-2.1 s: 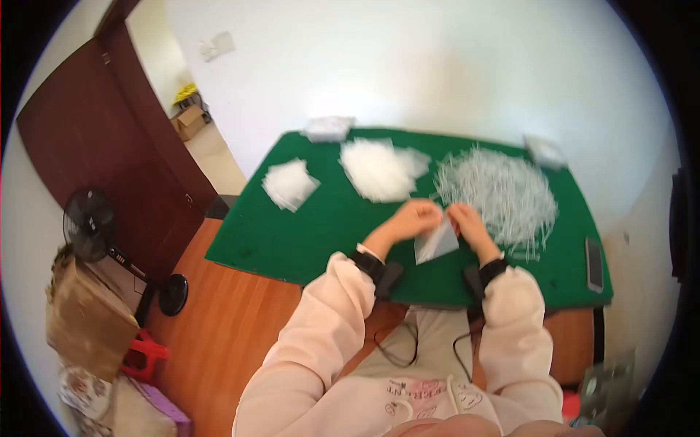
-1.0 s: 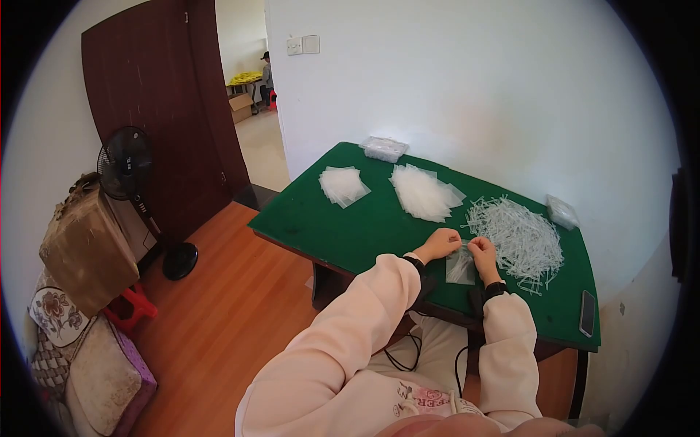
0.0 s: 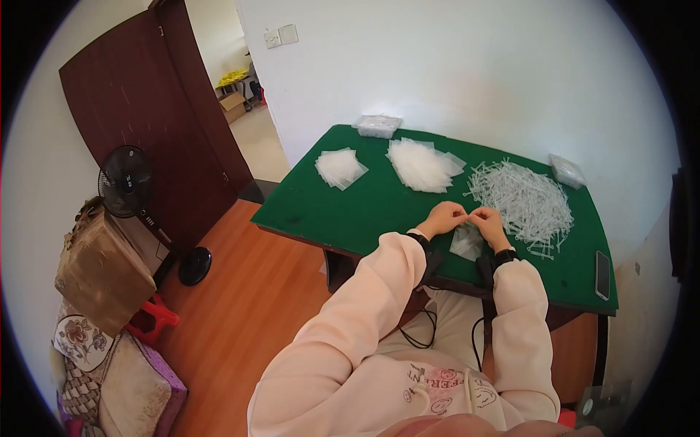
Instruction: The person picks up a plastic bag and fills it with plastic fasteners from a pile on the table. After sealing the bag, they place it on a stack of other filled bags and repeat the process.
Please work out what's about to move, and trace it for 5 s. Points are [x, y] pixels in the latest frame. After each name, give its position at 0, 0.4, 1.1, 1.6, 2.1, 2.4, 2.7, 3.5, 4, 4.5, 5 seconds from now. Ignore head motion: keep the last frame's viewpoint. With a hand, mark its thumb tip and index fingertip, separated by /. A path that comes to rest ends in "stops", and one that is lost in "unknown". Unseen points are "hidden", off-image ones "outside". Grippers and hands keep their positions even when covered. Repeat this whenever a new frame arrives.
clear plastic bag of fasteners: [467, 239] [466, 234] [461, 235] [373, 185] [357, 178] [347, 174] stops
left hand: [465, 219]/[461, 220] [466, 211]/[463, 213] [448, 217]/[441, 217] [356, 183]/[358, 188] [376, 205]/[371, 186] [374, 197]/[360, 178] [451, 241]/[468, 199] [504, 360]/[537, 368] [501, 316]/[521, 277] [516, 281]/[515, 269] [517, 277]/[511, 281]
right hand: [470, 216]/[471, 218] [471, 214]/[473, 217] [472, 215]/[473, 213] [473, 215]/[473, 213] [473, 214]/[474, 213] [475, 213]/[475, 212] [472, 213]/[473, 213] [486, 186]/[485, 188] [530, 152]/[529, 156] [527, 158]/[530, 166] [517, 164]/[520, 166]

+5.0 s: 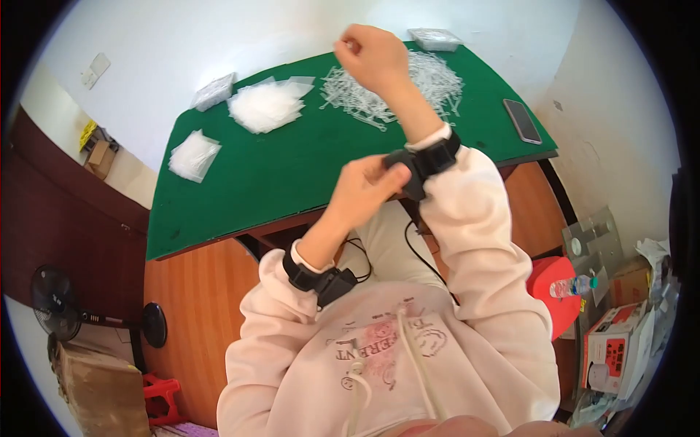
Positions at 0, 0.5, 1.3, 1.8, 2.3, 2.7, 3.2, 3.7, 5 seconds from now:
left hand: [406, 168]/[404, 174] [220, 88]/[230, 91] [284, 74]/[285, 80] [299, 88]/[302, 97] [300, 110]/[298, 113] [268, 94]/[268, 98] [263, 95]/[261, 97] [264, 78]/[261, 82] [318, 132]/[317, 132]
right hand: [344, 44]/[350, 44] [260, 180]/[263, 177] [267, 169]/[275, 162] [276, 179]/[279, 174] [281, 160]/[288, 152] [271, 225]/[287, 197] [262, 395]/[271, 378] [264, 397]/[278, 379] [345, 117]/[359, 124]

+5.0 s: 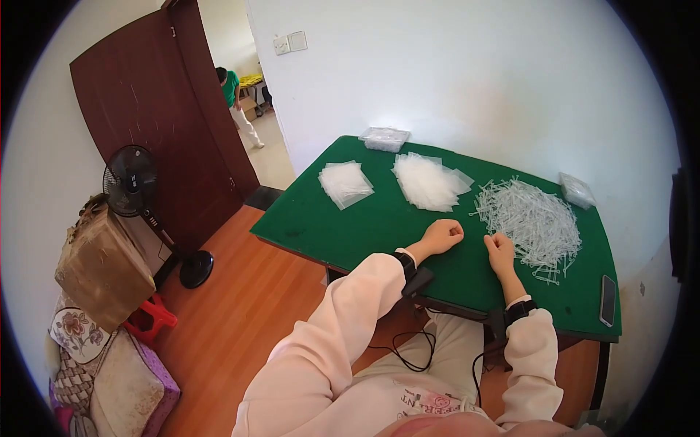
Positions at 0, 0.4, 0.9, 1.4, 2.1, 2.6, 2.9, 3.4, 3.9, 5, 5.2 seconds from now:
left hand: [462, 236]/[460, 234] [461, 238]/[460, 236] [462, 238]/[460, 237] [467, 242]/[470, 229] [521, 242]/[537, 224] [496, 238]/[503, 220] [489, 223]/[492, 204] [506, 241]/[510, 217] unknown
right hand: [487, 235]/[493, 247] [485, 238]/[492, 249] [484, 239]/[492, 249] [507, 209]/[511, 221] [516, 215]/[517, 221] [522, 211]/[523, 220] [533, 209]/[532, 222] [531, 210]/[529, 221] stops

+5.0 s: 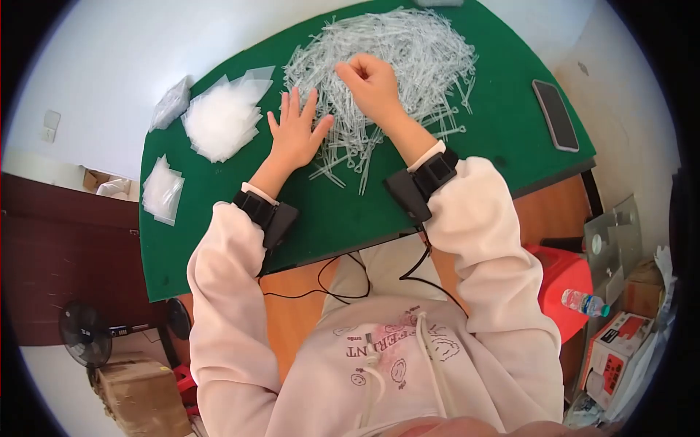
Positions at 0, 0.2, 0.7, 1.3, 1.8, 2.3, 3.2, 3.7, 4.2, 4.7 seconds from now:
bunch of clear plastic fasteners: hidden hidden hidden [319, 71] [388, 57] [376, 58] [376, 61] [360, 62] [352, 65] [352, 64]
left hand: [332, 124]/[314, 93] [311, 116]/[296, 92] [309, 134]/[301, 130] [313, 77]/[318, 78] [310, 120]/[319, 114] [298, 100]/[300, 96] [306, 132]/[309, 123] [298, 102]/[296, 104] [351, 87]/[345, 93] [308, 154]/[305, 146]
right hand: [339, 68]/[355, 83] [338, 66]/[353, 81] [332, 71]/[349, 82] [335, 57]/[325, 63] [400, 41]/[385, 41] [383, 43]/[366, 45] [383, 48]/[371, 53] [366, 50]/[352, 55] [363, 50]/[348, 56] [379, 49]/[366, 54]

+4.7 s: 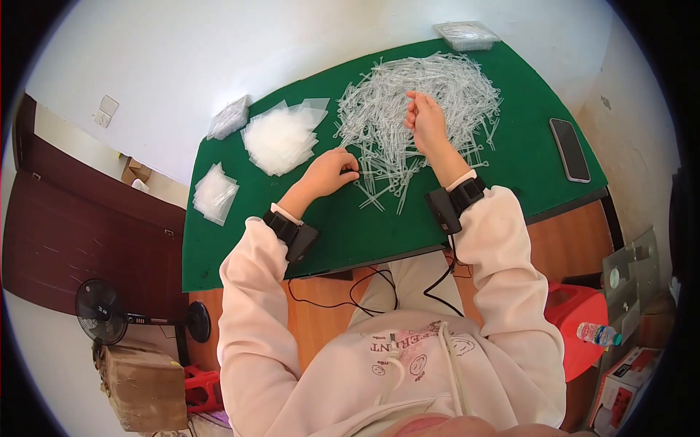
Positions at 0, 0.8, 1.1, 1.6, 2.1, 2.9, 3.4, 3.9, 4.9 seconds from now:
bunch of clear plastic fasteners: [397, 105] [397, 104] [407, 104] [400, 107] [383, 120] [374, 117] [382, 112] [371, 135] [362, 132]
left hand: [356, 177]/[354, 170] [402, 112]/[397, 121] [387, 143]/[383, 142] [361, 191]/[364, 183] [351, 156]/[350, 151] [366, 125]/[360, 111] [358, 172]/[356, 161] [351, 160]/[354, 154] [359, 135]/[358, 121]
right hand: [419, 93]/[408, 96] [404, 93]/[394, 98] [408, 93]/[400, 99] [403, 98]/[395, 105] [384, 111]/[378, 120] [381, 115]/[374, 120] [385, 109]/[377, 109] [375, 124]/[370, 125] [367, 137]/[359, 140]

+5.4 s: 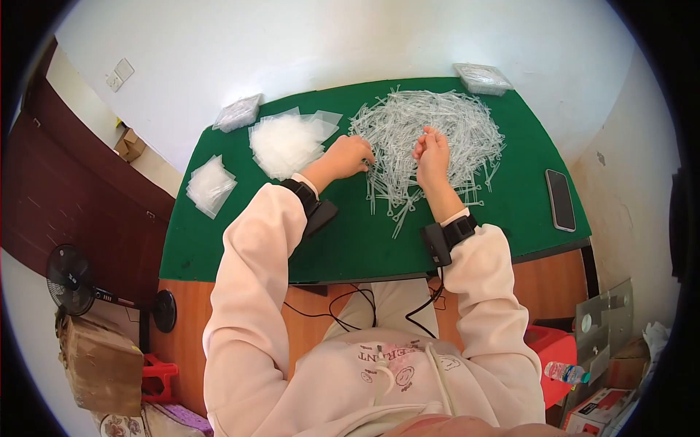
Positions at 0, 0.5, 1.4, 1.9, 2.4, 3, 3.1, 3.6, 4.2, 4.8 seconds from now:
bunch of clear plastic fasteners: [424, 137] [423, 135] [393, 152] [377, 145] [379, 147] [378, 147] [378, 146] [409, 136] stops
left hand: [365, 167]/[371, 160] [364, 166]/[367, 162] [387, 171]/[389, 168] [373, 141]/[378, 128] [374, 151]/[379, 134] [374, 150]/[375, 139] [373, 149]/[374, 138] [360, 157]/[364, 147] [371, 164]/[370, 161] [388, 144]/[384, 144]
right hand: [430, 133]/[425, 128] [428, 131]/[422, 127] [389, 148]/[383, 146] [386, 151]/[379, 149] [383, 152]/[374, 150] [385, 151]/[375, 150] [385, 152]/[374, 150] [408, 136]/[402, 131] [415, 134]/[409, 132] [412, 130]/[410, 131]

